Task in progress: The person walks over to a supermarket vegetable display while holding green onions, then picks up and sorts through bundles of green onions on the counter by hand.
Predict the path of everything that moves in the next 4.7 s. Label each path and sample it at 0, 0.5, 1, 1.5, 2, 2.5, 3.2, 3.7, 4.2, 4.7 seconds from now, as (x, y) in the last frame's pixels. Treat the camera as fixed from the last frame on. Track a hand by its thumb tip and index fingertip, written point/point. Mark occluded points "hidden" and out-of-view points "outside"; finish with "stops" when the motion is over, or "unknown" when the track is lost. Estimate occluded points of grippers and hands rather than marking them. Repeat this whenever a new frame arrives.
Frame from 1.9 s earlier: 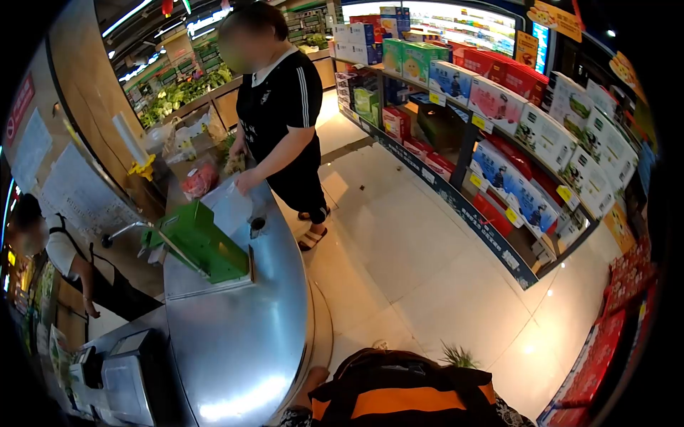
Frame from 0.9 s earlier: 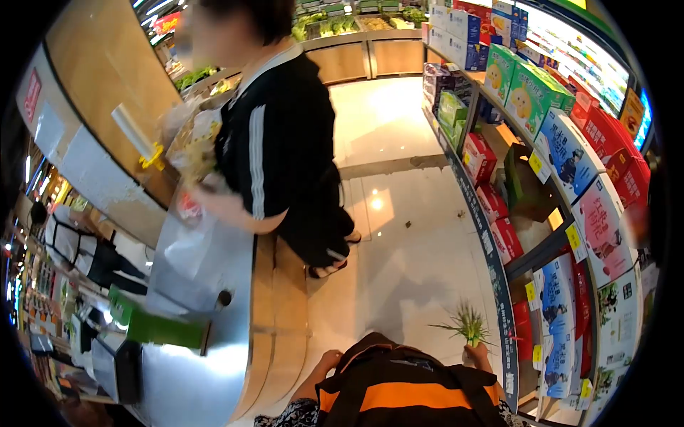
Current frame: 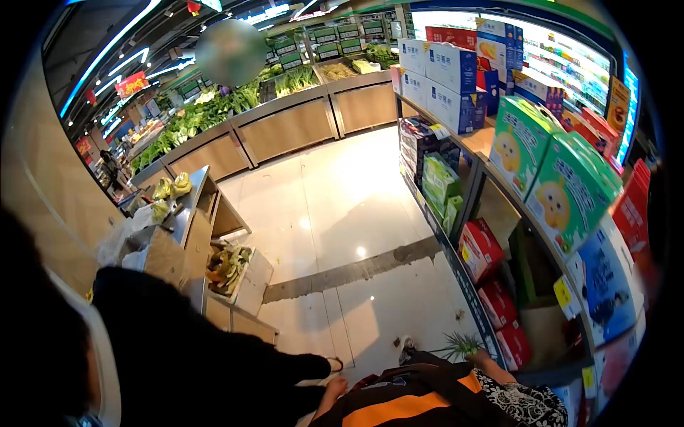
banded bunch of green onions: (463, 347) (402, 216) (413, 206) (374, 155) (315, 101) (297, 90) (275, 87) (266, 76) (269, 86) (269, 86)
left hand: (346, 379)/(346, 379) (337, 319)/(336, 323) (321, 234)/(321, 238) (317, 198)/(314, 202) (304, 177)/(304, 182) (295, 132)/(296, 134) (280, 90)/(277, 91) (269, 79)/(267, 79) (276, 96)/(275, 95) (281, 89)/(280, 89)
right hand: (464, 357)/(471, 355) (409, 231)/(415, 231) (414, 215)/(421, 217) (375, 161)/(380, 161) (320, 106)/(323, 104) (301, 95)/(302, 91) (297, 88)/(297, 87) (314, 96)/(315, 96) (303, 89)/(304, 89) (294, 80)/(295, 81)

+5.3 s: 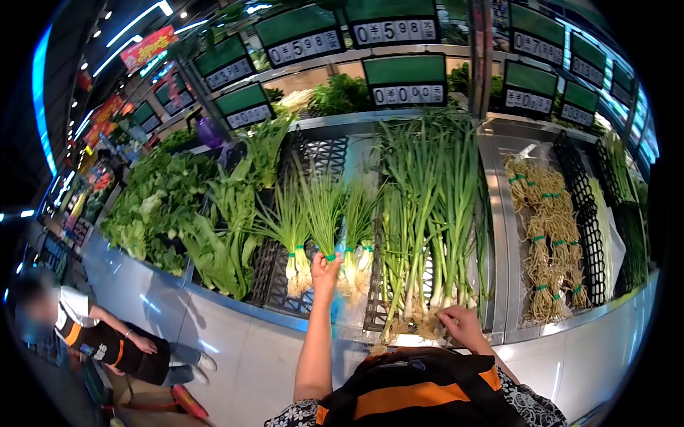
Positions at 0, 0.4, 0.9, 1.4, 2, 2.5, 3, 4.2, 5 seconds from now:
banded bunch of green onions: (326, 235) (316, 268) (308, 289) (295, 295) (296, 293) (297, 294) (285, 304) (309, 288) (329, 279)
loose green onion leaves: hidden hidden hidden (331, 280) (332, 288) (340, 293) (342, 278) (337, 296) (367, 273)
left hand: (339, 259)/(331, 252) (338, 305)/(326, 295) (335, 326)/(323, 319) (330, 314)/(314, 309) (330, 311)/(310, 303) (328, 313)/(312, 306) (317, 325)/(306, 316) (336, 312)/(327, 303) (345, 304)/(335, 300)
right hand: (440, 316)/(440, 314) (346, 266)/(342, 257) (321, 267)/(321, 265) (343, 266)/(343, 270) (343, 268)/(335, 273) (324, 305)/(321, 302) (334, 282)/(329, 285) (335, 301)/(336, 300) (364, 278)/(358, 286)

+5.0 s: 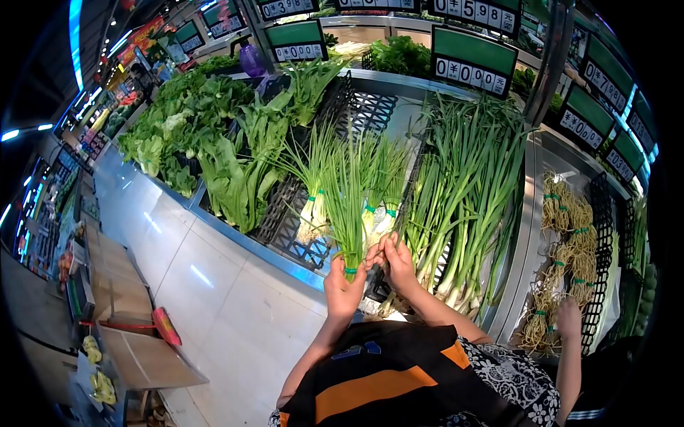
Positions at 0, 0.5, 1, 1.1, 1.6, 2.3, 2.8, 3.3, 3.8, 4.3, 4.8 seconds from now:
banded bunch of green onions: (349, 233) (344, 236) (353, 236) (353, 236) (354, 235) (344, 230) (368, 236) (360, 238) (363, 245) (366, 247) (365, 265)
loose green onion leaves: (393, 237) (403, 236) (383, 230) (385, 231) (387, 237) (409, 234) (407, 245) (409, 253) (364, 237) (390, 234) (360, 242)
left hand: (360, 264)/(350, 257) (354, 270)/(341, 257) (355, 275)/(342, 256) (355, 274)/(342, 256) (355, 274)/(343, 253) (354, 274)/(344, 259) (362, 280)/(353, 263) (355, 279)/(346, 261) (352, 282)/(350, 262) (355, 287)/(361, 262) (361, 283)/(373, 267)
right hand: (388, 241)/(380, 249) (389, 234)/(387, 236) (367, 236)/(374, 237) (369, 237)/(375, 239) (377, 243)/(374, 245) (405, 234)/(398, 233) (409, 231)/(400, 236) (414, 249)/(398, 259) (363, 245)/(368, 233) (380, 234)/(382, 228) (357, 249)/(361, 244)

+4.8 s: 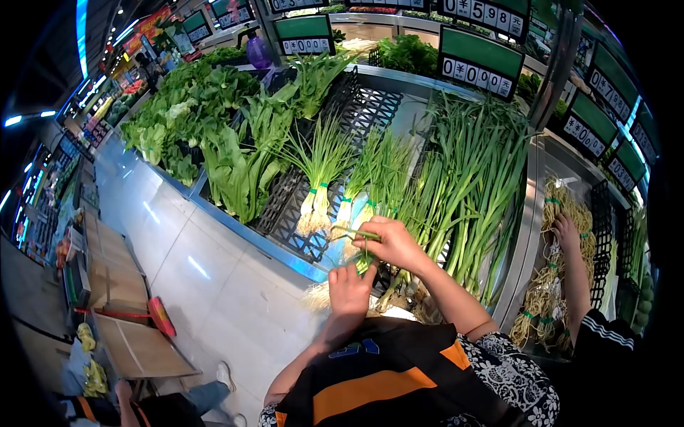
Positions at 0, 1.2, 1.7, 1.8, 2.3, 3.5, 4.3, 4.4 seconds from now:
banded bunch of green onions: (366, 258) (381, 262) (390, 258) (389, 258) (387, 251) (370, 241) (353, 238) (355, 238)
loose green onion leaves: (361, 234) (392, 193) (361, 253) (360, 257) (361, 245) (444, 216) (400, 235) (391, 238)
left hand: (361, 277)/(373, 260) (355, 284)/(372, 265) (357, 287)/(360, 279) (356, 287)/(359, 279) (358, 284)/(361, 276) (349, 277)/(355, 257) (334, 260)/(349, 262) (338, 261)/(351, 262)
right hand: (359, 241)/(362, 236) (387, 202)/(384, 204) (361, 263)/(369, 256) (362, 265)/(368, 258) (363, 258)/(366, 258) (438, 214)/(434, 219) (386, 242)/(387, 233) (380, 243)/(384, 233)

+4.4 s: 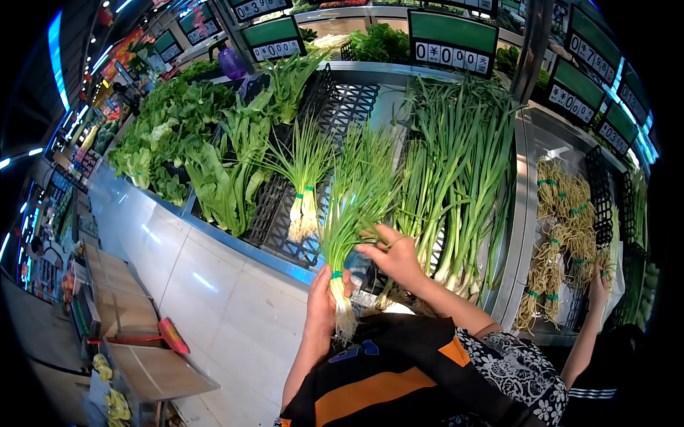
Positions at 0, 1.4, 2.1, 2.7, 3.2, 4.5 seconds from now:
banded bunch of green onions: (341, 241) (343, 243) (345, 245) (340, 242) (349, 239) (383, 263)
loose green onion leaves: (376, 237) (402, 214) (394, 228) (477, 221) (463, 229) (475, 218)
left hand: (326, 266)/(340, 265) (320, 267)/(337, 272) (331, 270)/(340, 264) (322, 265)/(337, 263) (324, 265)/(339, 279) (354, 290)/(363, 276)
right hand: (365, 244)/(368, 232) (397, 218)/(395, 213) (389, 232)/(384, 224) (485, 196)/(480, 207) (462, 213)/(449, 220) (481, 219)/(471, 207)

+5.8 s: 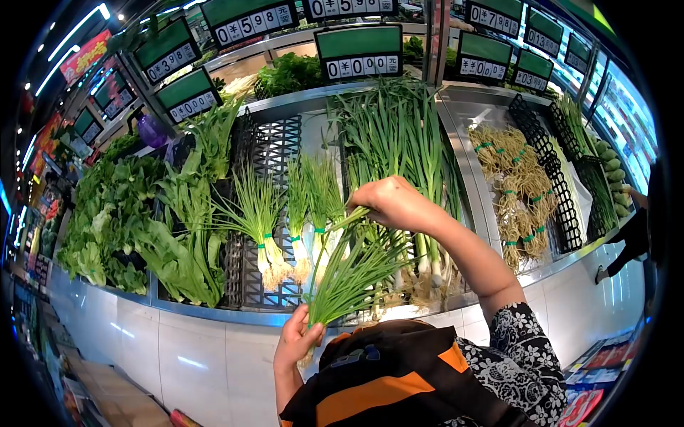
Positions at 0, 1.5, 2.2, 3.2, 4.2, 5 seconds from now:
banded bunch of green onions: (337, 294) (348, 296) (328, 294) (336, 292) (302, 289) (304, 291)
loose green onion leaves: (353, 217) (352, 244) (447, 188) (365, 207) (400, 222) (400, 234)
left hand: (321, 325)/(321, 310) (337, 325)/(337, 311) (314, 325)/(315, 308) (310, 319)/(319, 304) (278, 319)/(294, 314) (280, 317)/(296, 313)
right hand: (372, 212)/(354, 205) (375, 250)/(359, 252) (441, 168)/(438, 176) (376, 210)/(361, 203) (389, 205)/(389, 221) (394, 216)/(377, 228)

